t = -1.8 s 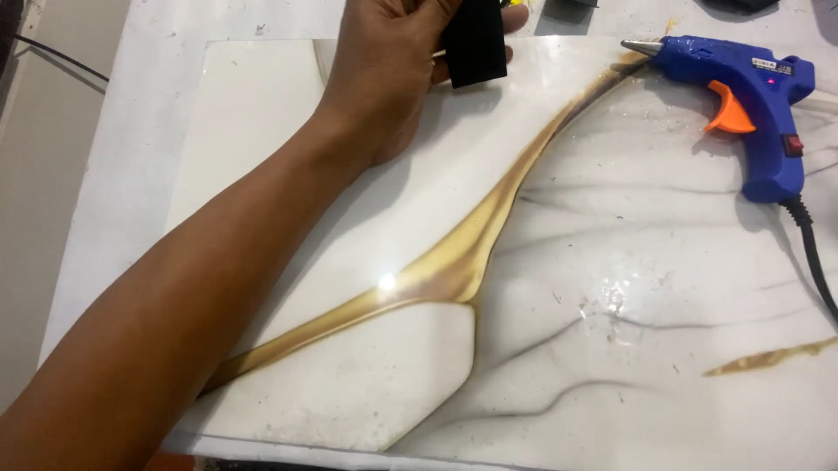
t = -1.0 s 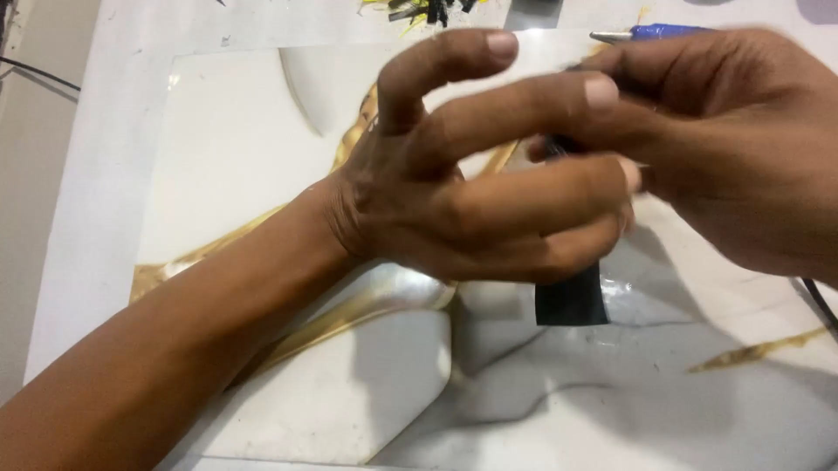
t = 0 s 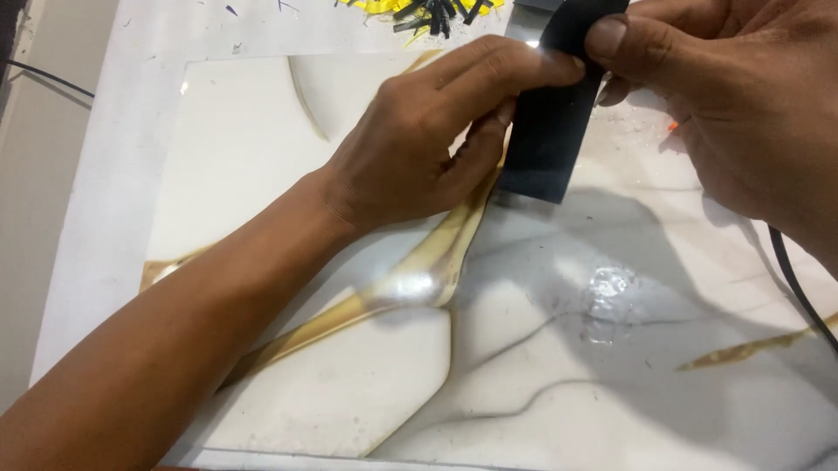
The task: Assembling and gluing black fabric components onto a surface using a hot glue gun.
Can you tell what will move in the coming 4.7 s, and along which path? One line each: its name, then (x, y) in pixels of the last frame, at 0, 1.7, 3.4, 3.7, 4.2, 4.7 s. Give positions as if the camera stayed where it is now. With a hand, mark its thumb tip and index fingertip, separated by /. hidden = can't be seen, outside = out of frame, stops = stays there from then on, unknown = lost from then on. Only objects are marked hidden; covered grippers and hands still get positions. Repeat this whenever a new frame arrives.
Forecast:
black satin ribbon strip: (553, 105) hidden (516, 180) (516, 183) (516, 176) (508, 176)

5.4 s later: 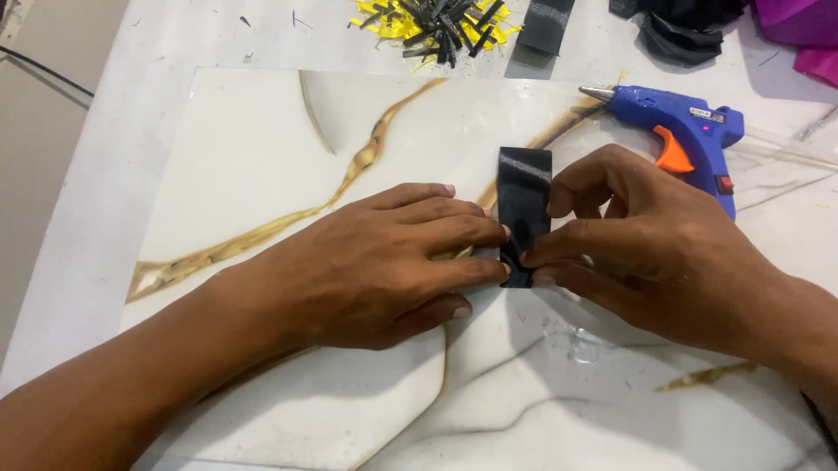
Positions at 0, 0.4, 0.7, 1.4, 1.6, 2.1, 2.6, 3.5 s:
black satin ribbon strip: (524, 216) (524, 215) (524, 207) (523, 199) (523, 199) (524, 208) (525, 207) (519, 200)
left hand: (457, 310)/(506, 269) (461, 309)/(501, 277) (451, 303)/(502, 268) (457, 284)/(495, 267) (453, 284)/(500, 271) (464, 284)/(498, 264) (463, 289)/(496, 267) (463, 275)/(496, 265)
right hand: (546, 272)/(531, 257) (536, 259)/(540, 245) (533, 258)/(539, 251) (529, 247)/(538, 240) (521, 245)/(534, 235) (543, 238)/(547, 239) (553, 264)/(532, 247) (522, 243)/(536, 238)

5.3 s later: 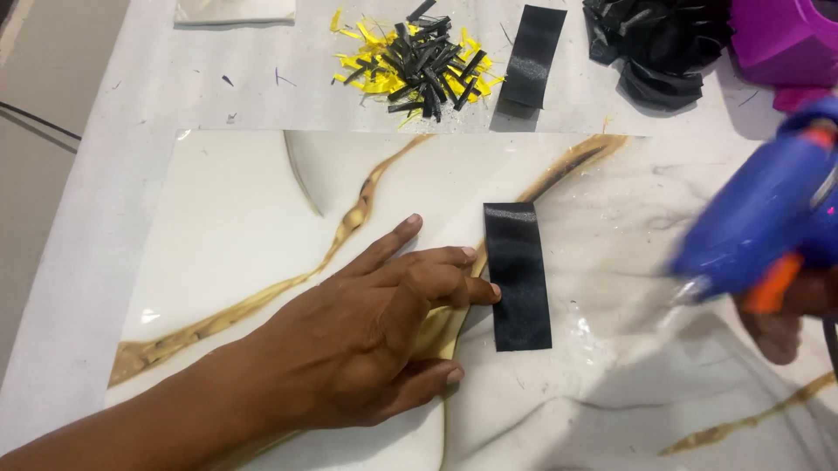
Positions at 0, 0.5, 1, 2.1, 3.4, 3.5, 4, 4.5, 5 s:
blue hot glue gun: hidden (671, 261) (652, 266) (645, 264) (642, 272) (645, 275) (643, 275) (647, 287) (646, 286)
left hand: (453, 372)/(479, 284) (451, 359)/(456, 279) (445, 342)/(459, 266) (437, 334)/(458, 274) (434, 332)/(459, 273) stops

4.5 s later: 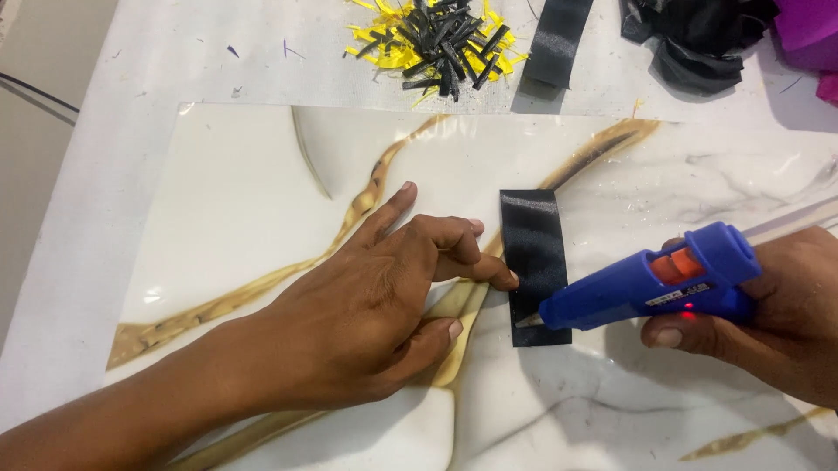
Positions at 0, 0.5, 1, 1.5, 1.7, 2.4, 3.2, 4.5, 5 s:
blue hot glue gun: (670, 283) (669, 282) (675, 248) (705, 201) (729, 189) (734, 192) stops
left hand: (442, 321)/(473, 264) (441, 320)/(472, 262) (439, 321)/(471, 264) (441, 322)/(470, 266) (438, 321)/(468, 272) (440, 326)/(485, 268) (442, 322)/(468, 269) (471, 361)/(505, 347) (463, 366)/(506, 348)
right hand: (659, 333)/(645, 310) (655, 331)/(653, 299) (658, 298)/(648, 261) (720, 219)/(724, 281) (737, 190)/(768, 261) (620, 306)/(565, 296) (555, 308)/(548, 289) (532, 288)/(562, 288) (531, 286)/(564, 286)

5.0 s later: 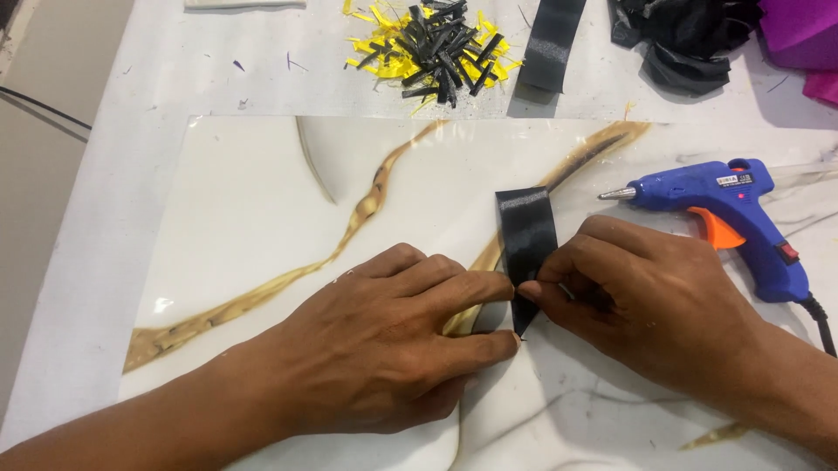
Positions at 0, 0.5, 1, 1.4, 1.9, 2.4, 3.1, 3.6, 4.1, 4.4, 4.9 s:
left hand: (464, 364)/(504, 346) (458, 377)/(505, 345) (456, 381)/(510, 344) (454, 384)/(508, 344) (455, 390)/(510, 343) (458, 382)/(513, 344) (452, 389)/(508, 343) (453, 397)/(509, 345) (457, 384)/(511, 303) (466, 387)/(526, 308) (476, 381)/(514, 255)
right hand: (528, 286)/(560, 285) (537, 287)/(553, 279) (562, 324)/(525, 299) (562, 339)/(524, 305) (574, 350)/(524, 311) (571, 348)/(522, 304) (570, 359)/(523, 315) (574, 366)/(523, 332) (564, 367)/(520, 321) (571, 374)/(524, 324) (577, 384)/(524, 326)

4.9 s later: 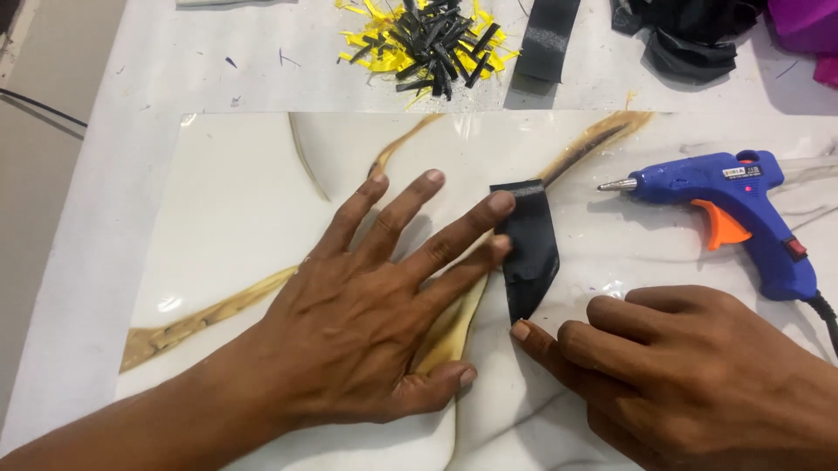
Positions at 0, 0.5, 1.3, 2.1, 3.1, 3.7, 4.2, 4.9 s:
black satin ribbon strip: (529, 251) (527, 250) (528, 251) (528, 259) (595, 331) (601, 353) (595, 355) (611, 353)
left hand: (471, 380)/(509, 252) (477, 384)/(522, 286) (477, 385)/(519, 290) (481, 390)/(519, 259) (448, 304)/(460, 293) (512, 388)/(557, 319) (534, 364)/(547, 290) (531, 351)/(568, 288)
right hand: (575, 382)/(520, 324) (572, 387)/(517, 325) (643, 276)/(649, 268) (545, 250)/(544, 208) (620, 340)/(610, 336) (603, 309)/(657, 325) (601, 316)/(655, 324) (600, 305)/(605, 277)

